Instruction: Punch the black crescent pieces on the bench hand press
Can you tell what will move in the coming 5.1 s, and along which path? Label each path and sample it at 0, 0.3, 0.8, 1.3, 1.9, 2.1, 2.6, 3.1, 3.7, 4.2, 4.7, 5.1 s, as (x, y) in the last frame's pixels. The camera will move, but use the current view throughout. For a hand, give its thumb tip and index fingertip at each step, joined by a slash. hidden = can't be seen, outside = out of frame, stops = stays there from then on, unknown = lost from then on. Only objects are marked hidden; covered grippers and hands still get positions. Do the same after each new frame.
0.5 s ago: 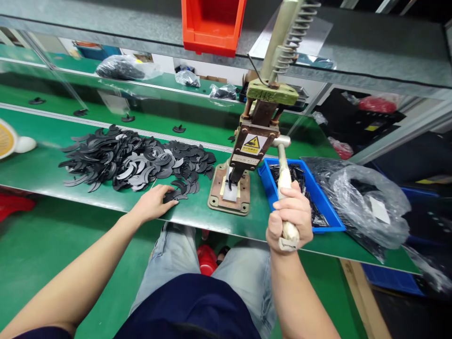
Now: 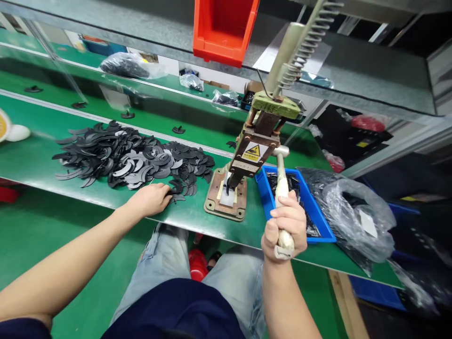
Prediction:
press lever with taped handle: (282, 194) (283, 194) (282, 192) (282, 193) (282, 193) (285, 191) (357, 155) stops
black crescent piece: (228, 187) (228, 187) (228, 187) (228, 187) (228, 187) (228, 187) (226, 194) (232, 216) (231, 216) (238, 221) (239, 222) (271, 177)
black crescent piece: (174, 189) (166, 184) (203, 193) (219, 179) (221, 183) (221, 184) (217, 193) (219, 216) (222, 220) (229, 222) (231, 219) (267, 176)
thin black plastic strip: hidden hidden hidden hidden hidden hidden (228, 195) (233, 219) (235, 220) (236, 221) (237, 219) hidden
left hand: (170, 195)/(168, 194) (162, 188)/(166, 186) (203, 193)/(203, 193) (225, 183)/(217, 185) (228, 185)/(221, 185) (228, 185)/(220, 186) (224, 191)/(212, 195) (232, 212)/(219, 214) (229, 212)/(212, 215) (231, 217)/(226, 210) (230, 222)/(226, 229) (220, 241)/(214, 243)
right hand: (270, 220)/(272, 224) (270, 220)/(272, 224) (271, 221)/(273, 225) (271, 221)/(274, 225) (274, 221)/(275, 226) (281, 218)/(282, 221) (257, 200)/(260, 193) (228, 214)/(227, 218) (227, 222)/(223, 221) (239, 226)/(235, 220) (248, 217)/(244, 216) (276, 171)/(272, 171)

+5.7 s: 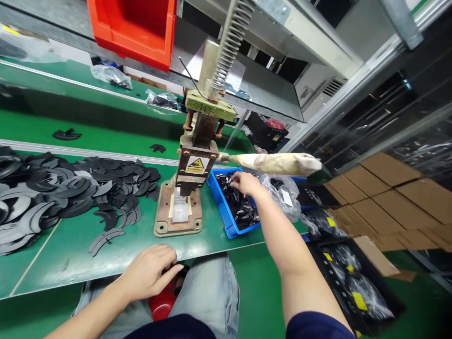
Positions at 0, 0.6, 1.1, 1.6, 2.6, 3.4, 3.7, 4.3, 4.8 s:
press lever with taped handle: (275, 163) (275, 163) (275, 163) (275, 163) (275, 163) (230, 203) stops
thin black plastic strip: hidden hidden (252, 214) (204, 268) (182, 217) (183, 208) stops
black crescent piece: hidden hidden hidden hidden hidden hidden hidden (118, 234) (128, 230)
left hand: (178, 266)/(170, 270) (179, 267)/(169, 271) (182, 256)/(180, 254) (190, 264)/(193, 261) (174, 208)/(167, 204) (172, 203)/(176, 201) (102, 212)/(102, 207) (115, 242)/(113, 239) (127, 236)/(119, 241)
right hand: (230, 184)/(231, 180) (228, 207)/(230, 202) (240, 209)/(239, 208) (204, 257)/(201, 250) (254, 198)/(255, 181) (220, 232)/(226, 239) (221, 229)/(222, 234) stops

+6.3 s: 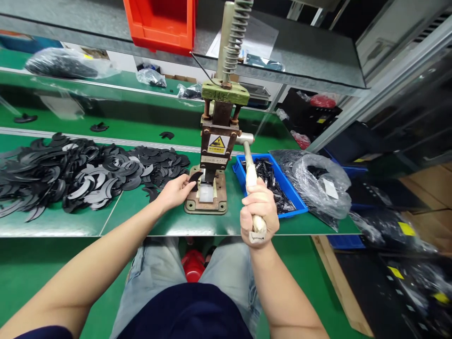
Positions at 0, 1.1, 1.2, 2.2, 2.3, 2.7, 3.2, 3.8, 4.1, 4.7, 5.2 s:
press lever with taped handle: (251, 181) (253, 181) (252, 182) (251, 181) (251, 179) (252, 181) (252, 182) (250, 181) (251, 180) (268, 170) (298, 129)
thin black plastic strip: (206, 184) hidden hidden hidden hidden hidden hidden hidden hidden hidden (205, 200)
black crescent piece: (196, 176) (204, 183) (204, 183) (204, 183) (204, 183) (204, 183) (204, 183) (204, 183) (204, 183) (204, 182) (197, 201)
black crescent piece: hidden hidden hidden (146, 200) (148, 200) (168, 197) (185, 178) (198, 176) (197, 179) (198, 179) (191, 200)
left hand: (197, 184)/(193, 185) (197, 181)/(197, 179) (178, 178)/(179, 177) (149, 206)/(141, 203) (149, 205)/(141, 206) (165, 202)/(167, 200) (191, 183)/(183, 187) (204, 180)/(194, 182) (205, 180)/(194, 181) (207, 180)/(197, 182) (200, 196)/(188, 200)
right hand: (243, 209)/(244, 212) (241, 213)/(247, 212) (240, 216)/(244, 215) (243, 211)/(245, 215) (243, 211)/(244, 215) (244, 213)/(245, 216) (245, 212)/(245, 215) (245, 214)/(245, 216) (245, 213)/(246, 217) (261, 192)/(276, 167) (206, 208)/(210, 197)

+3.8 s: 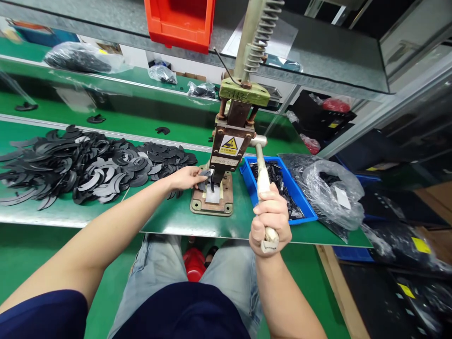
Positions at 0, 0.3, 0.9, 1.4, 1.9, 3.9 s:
press lever with taped handle: (263, 186) (264, 186) (288, 178) (327, 136) stops
thin black plastic strip: hidden hidden hidden (216, 200) (221, 217) hidden
black crescent piece: (213, 185) (213, 185) (212, 183) (207, 204) (214, 225) hidden
black crescent piece: (206, 176) (205, 179) (205, 179) (199, 201) (203, 220) hidden
left hand: (212, 180)/(201, 182) (212, 181)/(201, 181) (214, 181)/(204, 182) (208, 198)/(195, 201) (215, 218)/(201, 218) (192, 228)/(186, 233)
right hand: (256, 221)/(256, 223) (257, 220)/(256, 224) (279, 201)/(297, 176) (213, 210)/(218, 199) (211, 219)/(212, 219) (254, 145)/(255, 137)

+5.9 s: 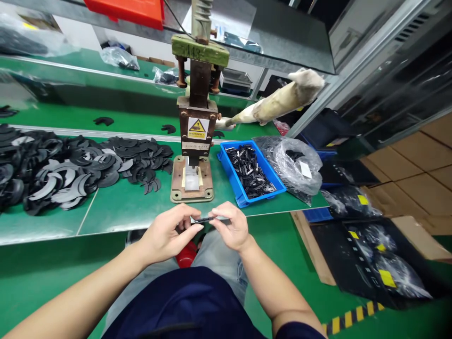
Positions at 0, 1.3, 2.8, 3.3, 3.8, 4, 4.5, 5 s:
press lever with taped handle: (274, 105) (234, 162) stops
thin black plastic strip: (206, 219) (189, 171) (192, 170) (192, 170) hidden hidden hidden hidden
black crescent piece: hidden hidden (141, 165) (180, 161) (188, 164) (187, 168) stops
left hand: (197, 225)/(200, 216) (183, 174)/(190, 173) (151, 170)/(144, 172) (187, 168)/(180, 172) (195, 170)/(190, 169) (196, 169)/(192, 169) (140, 168)/(139, 169) (139, 185)/(132, 184)
right hand: (212, 221)/(213, 213) (224, 191)/(229, 198) (224, 190)/(228, 196) (224, 191)/(228, 197) (223, 192)/(228, 197) (225, 193)/(227, 194) (224, 197)/(225, 195) (227, 194)/(228, 197)

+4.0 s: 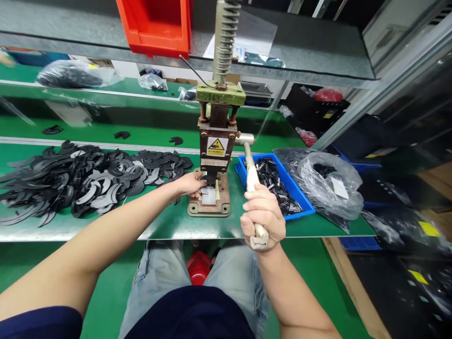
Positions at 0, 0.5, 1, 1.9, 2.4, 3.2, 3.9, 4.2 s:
press lever with taped handle: (253, 185) (254, 184) (253, 183) (253, 182) (253, 182) (254, 184) (262, 177) (303, 128)
black crescent piece: hidden hidden (161, 198) (168, 206) (180, 196) (200, 182) stops
left hand: (213, 184)/(209, 183) (162, 181)/(161, 182) (159, 196)/(154, 195) (166, 214)/(166, 206) unknown
right hand: (243, 216)/(245, 218) (242, 222)/(242, 219) (245, 219)/(245, 221) (243, 219)/(246, 221) (245, 219)/(246, 221) (245, 217)/(246, 221) (253, 206)/(259, 196) (318, 154)/(321, 96)

